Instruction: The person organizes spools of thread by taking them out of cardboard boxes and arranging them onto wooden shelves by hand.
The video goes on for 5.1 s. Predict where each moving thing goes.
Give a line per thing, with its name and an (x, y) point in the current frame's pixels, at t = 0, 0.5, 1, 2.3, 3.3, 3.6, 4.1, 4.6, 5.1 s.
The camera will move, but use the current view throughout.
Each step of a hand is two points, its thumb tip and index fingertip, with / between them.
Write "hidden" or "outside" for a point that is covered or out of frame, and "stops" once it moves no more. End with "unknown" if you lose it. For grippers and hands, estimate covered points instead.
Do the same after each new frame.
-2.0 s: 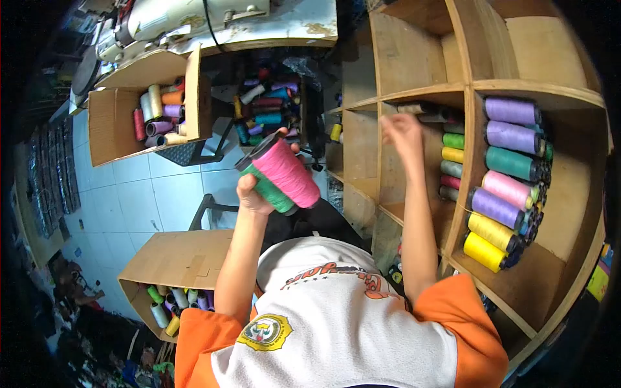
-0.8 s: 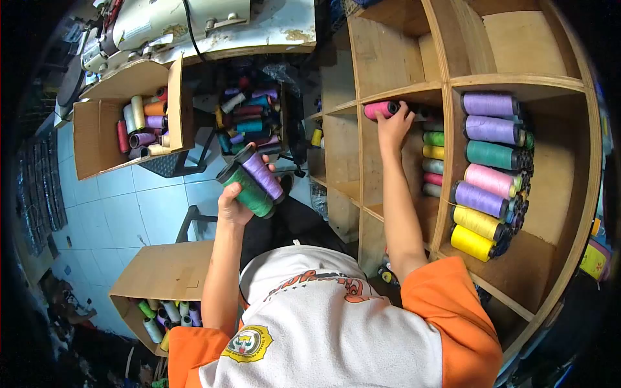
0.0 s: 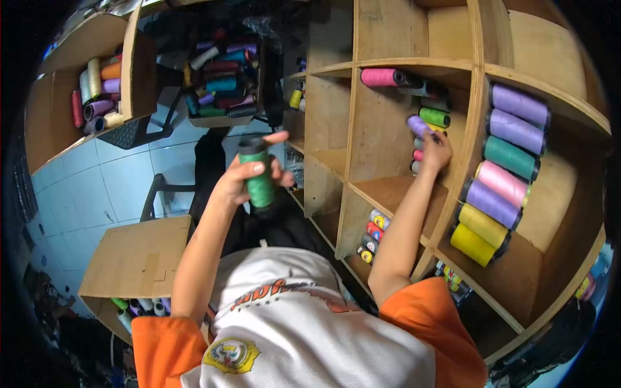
purple thread spool: (421, 128) (428, 104) (427, 102) (428, 104) hidden hidden hidden hidden hidden
green thread spool: (257, 175) (234, 178) (235, 174) (426, 115) (431, 116) stops
orange thread spool: (112, 71) (112, 71) (112, 71) (112, 71) (112, 71) (106, 70) (106, 70) (79, 74) (258, 137)
yellow thread spool: hidden hidden hidden hidden (137, 58) (137, 58) (134, 53) hidden (159, 130)
left hand: (260, 167)/(283, 137) (237, 173)/(254, 147) (239, 165)/(252, 142) (228, 134)/(216, 128) (99, 84)/(92, 74) (139, 64)/(115, 62) (137, 62)/(121, 59) (54, 68)/(74, 63) (169, 173)/(212, 106)
right hand: (425, 132)/(432, 132) (437, 102)/(449, 104) (435, 103)/(450, 107) (436, 111)/(440, 119) (284, 148)/(286, 138) (312, 170)/(317, 161) (288, 154)/(296, 143) (266, 125)/(272, 111) (308, 130)/(294, 115)

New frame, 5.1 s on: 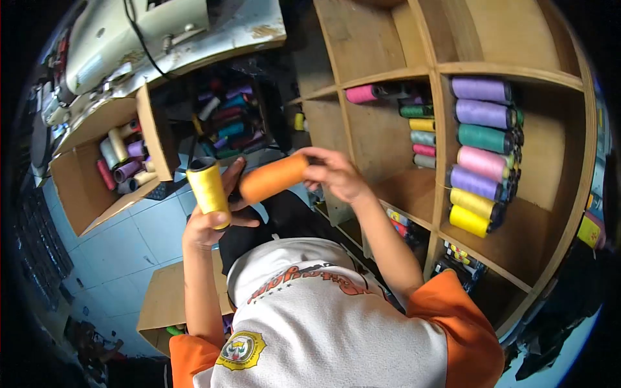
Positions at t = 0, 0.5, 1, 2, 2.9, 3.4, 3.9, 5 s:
orange thread spool: (275, 178) (405, 113) (404, 104) stops
yellow thread spool: (209, 192) (248, 191) (243, 200) (420, 124) stops
pale blue thread spool: hidden hidden hidden hidden (147, 133) (153, 123) (120, 146) (388, 143)
left hand: (223, 218)/(236, 165) (263, 211)/(260, 196) (249, 207)/(250, 199) (279, 192)/(259, 172) (150, 156)/(137, 137) (158, 129)/(149, 135) (119, 148)/(128, 140) (128, 128)/(122, 126)
right hand: (307, 168)/(296, 157) (413, 111)/(416, 114) (408, 100)/(418, 96) (417, 124)/(430, 127) (343, 149)/(352, 138) (325, 178)/(335, 163) (188, 162)/(187, 136) (394, 142)/(401, 143)

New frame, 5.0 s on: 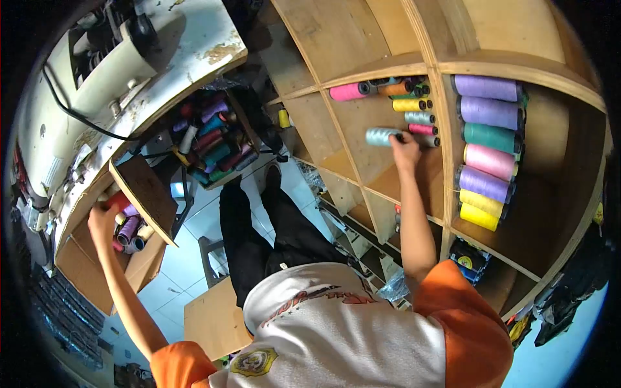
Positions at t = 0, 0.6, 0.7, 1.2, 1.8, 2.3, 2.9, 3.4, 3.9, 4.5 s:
pale blue thread spool: (384, 137) (409, 119) stops
red thread spool: (117, 202) (148, 251) (175, 245) (348, 194) (406, 149) (414, 130) stops
left hand: (113, 204)/(107, 201) (144, 274)/(117, 259) (172, 268)/(140, 247) (335, 210)/(335, 154) (312, 223)/(304, 183) (247, 261)/(220, 235) (119, 227)/(111, 214) (155, 212)/(146, 197) (153, 207)/(145, 196) (139, 222)/(116, 210)
right hand: (391, 136)/(397, 135) (415, 117)/(419, 116) (415, 117)/(421, 114) (339, 210)/(342, 185) (411, 143)/(420, 139) (421, 128)/(428, 125) (368, 143)/(380, 132) (345, 193)/(354, 176) (333, 200)/(343, 180) (321, 197)/(331, 174)

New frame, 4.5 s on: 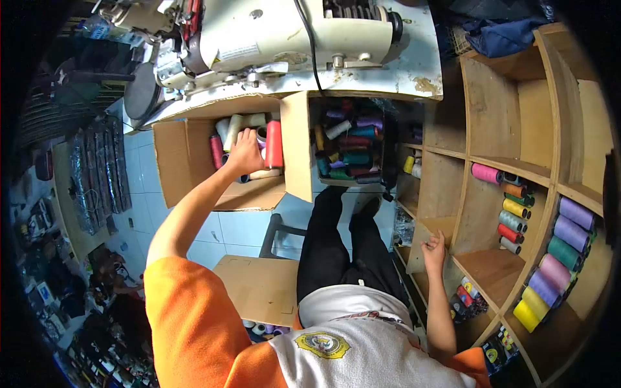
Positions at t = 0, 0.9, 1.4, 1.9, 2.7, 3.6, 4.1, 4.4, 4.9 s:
purple thread spool: hidden (407, 237) (492, 240) (501, 241) stops
purple thread spool: (261, 141) (379, 265) (378, 243) (378, 244) (430, 230) (507, 208) (508, 198) stops
cream thread spool: (233, 132) (317, 258) (330, 246) (337, 252) (414, 246) (394, 246) (379, 247) (387, 248) (424, 230)
left hand: (268, 161)/(253, 135) (361, 329)/(383, 227) (371, 287)/(381, 216) (380, 280)/(377, 222) (430, 277)/(436, 233) (414, 262)/(417, 238) (398, 263)/(397, 238) (402, 250)/(405, 237) (432, 242)/(421, 211)
right hand: (421, 244)/(439, 230) (452, 279)/(451, 250) (498, 240)/(502, 241) (510, 245)/(512, 249) (433, 273)/(437, 245) (510, 210)/(519, 211) (512, 202)/(522, 201) (512, 203)/(524, 204) (447, 248)/(442, 238)

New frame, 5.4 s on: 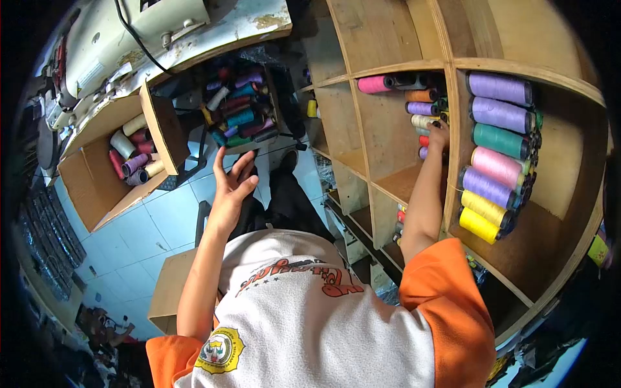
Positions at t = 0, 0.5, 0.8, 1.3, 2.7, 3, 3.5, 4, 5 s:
cream spool with green core: (154, 168) (154, 168) (154, 168) (154, 168) (118, 142) (152, 141) (201, 131) (269, 149) (184, 111)
lavender thread spool: (135, 164) (135, 164) (135, 164) hidden (118, 176) (133, 178) (176, 183) (234, 182) (181, 192)
pale blue thread spool: (122, 145) (122, 145) (122, 145) (122, 145) (122, 145) (122, 145) (122, 145) (120, 139) (141, 187)
dark red thread spool: (117, 163) (117, 163) (117, 163) (117, 163) (117, 163) (117, 163) hidden hidden (176, 191)
left hand: (255, 177)/(226, 148) (147, 200)/(151, 198) (133, 163)/(125, 150) (145, 180)/(145, 163) (124, 167)/(129, 147) (152, 174)/(142, 148) (111, 146)/(104, 146) (134, 141)/(114, 152) (140, 218)/(169, 140)
right hand: (425, 122)/(436, 118) (435, 118)/(445, 116) (382, 132)/(391, 119) (346, 194)/(352, 177) (280, 164)/(282, 143) (141, 184)/(157, 125) (197, 146)/(178, 137) (260, 160)/(247, 147) (168, 178)/(162, 119)

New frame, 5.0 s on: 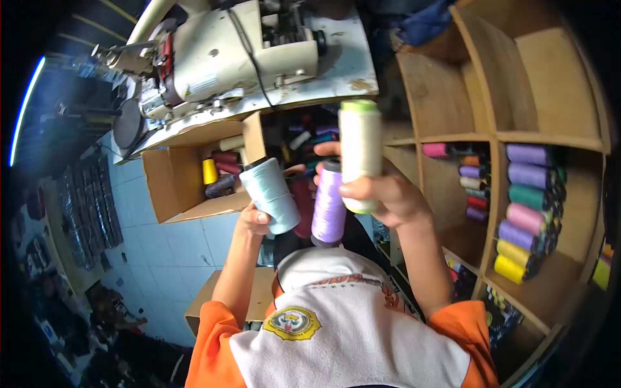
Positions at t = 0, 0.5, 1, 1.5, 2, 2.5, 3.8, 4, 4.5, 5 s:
cream spool with green core: (360, 155) (416, 211) (458, 215) (470, 195) stops
lavender thread spool: (329, 204) (369, 218) (352, 219) (319, 231) (380, 142) (380, 142) hidden hidden hidden hidden
pale blue thread spool: (270, 195) (355, 230) (345, 238) (310, 247) (373, 185) (396, 229) (472, 208) stops
dark red thread spool: (302, 206) (369, 265) (364, 263) (340, 270) (376, 203) (370, 251) (340, 228) (342, 226) (346, 223) (396, 221)
left hand: (265, 218)/(294, 167) (334, 238)/(368, 203) (319, 248)/(360, 201) (288, 271)/(313, 207) (362, 194)/(378, 178) (392, 244)/(396, 224) (351, 214)/(353, 206) (353, 213)/(355, 205) (355, 219)/(358, 199) (391, 231)/(405, 190)
right hand: (345, 191)/(323, 152) (397, 236)/(399, 208) (460, 211)/(454, 208) (463, 191)/(472, 194) (456, 197)/(460, 198) (396, 226)/(397, 213) (474, 205)/(464, 200) (475, 211)/(473, 205) (467, 209)/(461, 206) (404, 225)/(404, 215)

